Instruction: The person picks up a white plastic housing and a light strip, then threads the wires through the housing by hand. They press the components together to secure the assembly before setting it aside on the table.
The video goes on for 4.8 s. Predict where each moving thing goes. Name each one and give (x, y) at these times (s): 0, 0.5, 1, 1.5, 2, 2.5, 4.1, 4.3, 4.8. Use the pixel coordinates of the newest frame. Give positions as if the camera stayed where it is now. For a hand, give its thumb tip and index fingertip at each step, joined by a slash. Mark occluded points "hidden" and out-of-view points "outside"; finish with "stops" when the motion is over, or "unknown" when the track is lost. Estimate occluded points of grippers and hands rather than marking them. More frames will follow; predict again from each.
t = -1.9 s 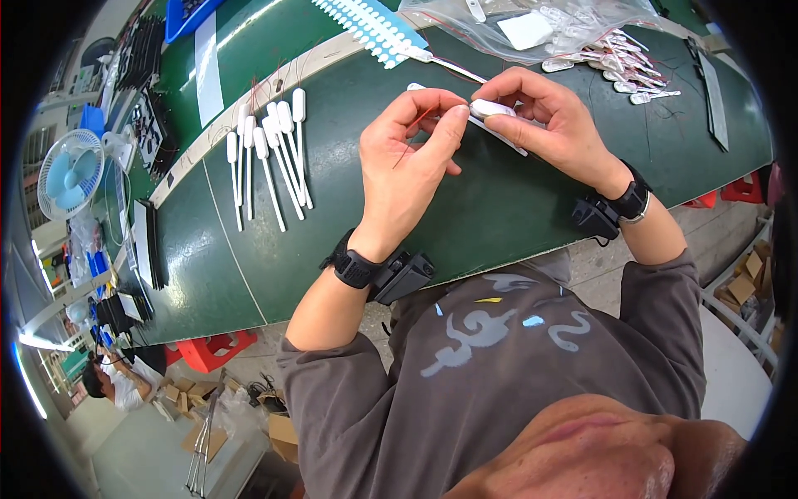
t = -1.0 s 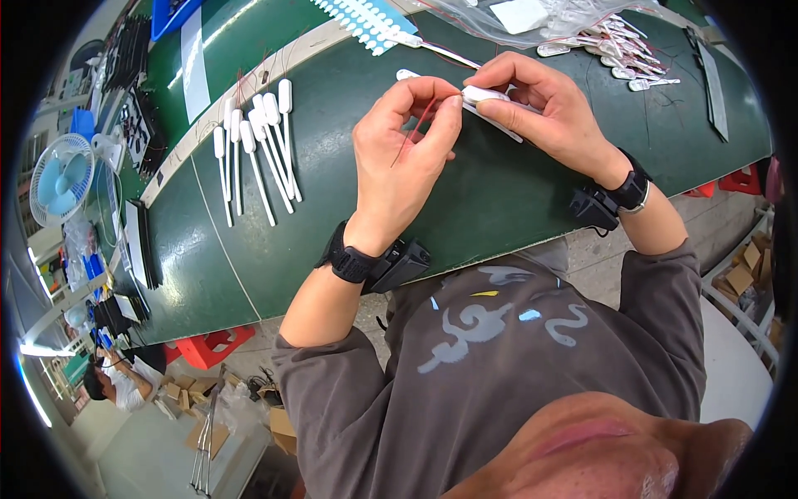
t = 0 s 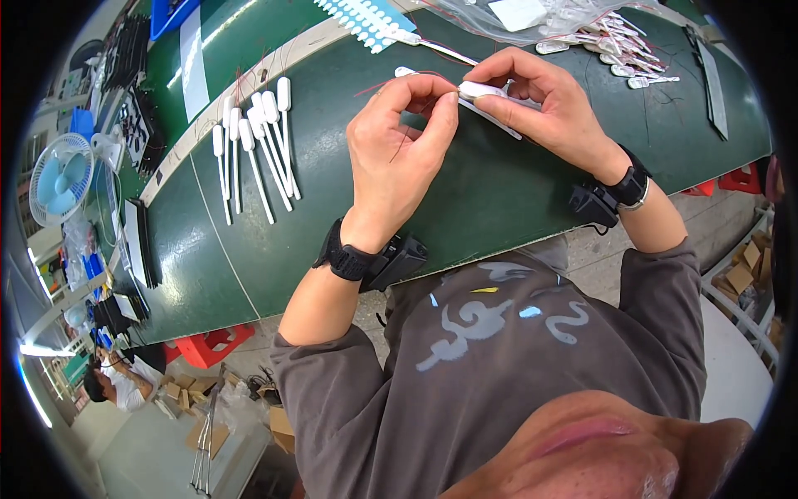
left hand: (452, 101)/(448, 92) (452, 98)/(456, 100) (455, 97)/(457, 97) (452, 101)/(450, 97) (451, 106)/(447, 107) (457, 108)/(456, 111) (454, 97)/(453, 106) (452, 99)/(451, 107) (449, 103)/(443, 100)

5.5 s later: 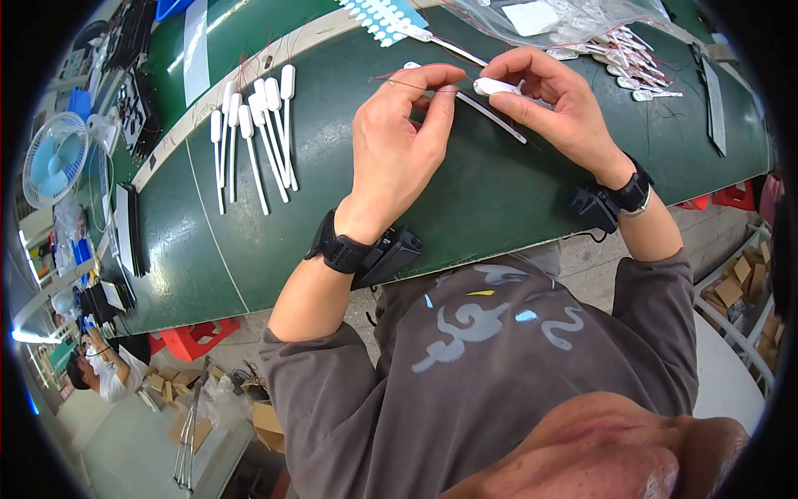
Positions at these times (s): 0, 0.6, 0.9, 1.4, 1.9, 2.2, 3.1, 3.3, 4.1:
white plastic housing with red and black wires: (500, 89) (503, 96) (502, 101) (505, 116) (509, 102) (507, 98) (510, 111) (512, 115) (503, 102)
left hand: (454, 95)/(454, 78) (472, 104)/(472, 83) (470, 105)/(471, 93) (476, 114)/(474, 107) (472, 102)/(476, 90) (491, 117)/(487, 78) (479, 106)/(478, 93) (473, 107)/(473, 94) (468, 95)/(470, 88)
right hand: (499, 99)/(485, 79) (505, 102)/(487, 89) (502, 105)/(485, 95) (506, 119)/(488, 110) (512, 101)/(498, 106) (509, 94)/(495, 101) (506, 99)/(492, 103) (503, 103)/(489, 105) (491, 115)/(482, 92)

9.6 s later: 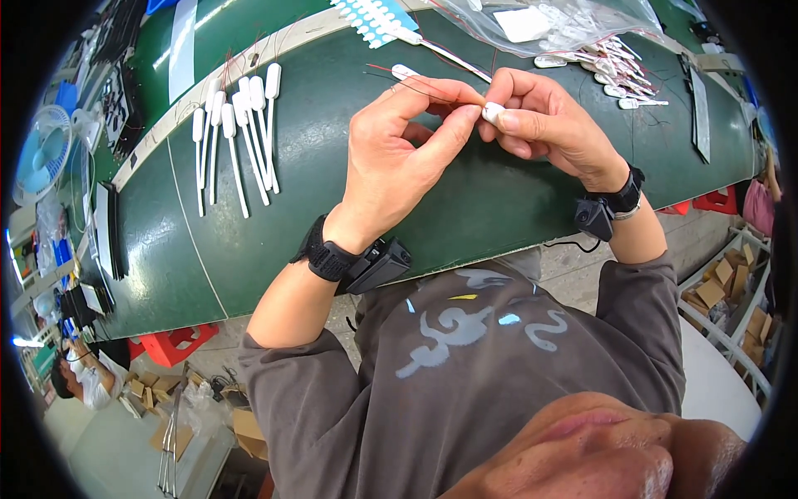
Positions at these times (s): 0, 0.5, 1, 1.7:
right hand: (497, 116)/(494, 115) (495, 116)/(494, 121) (491, 122)/(488, 123) (483, 126)/(481, 118)

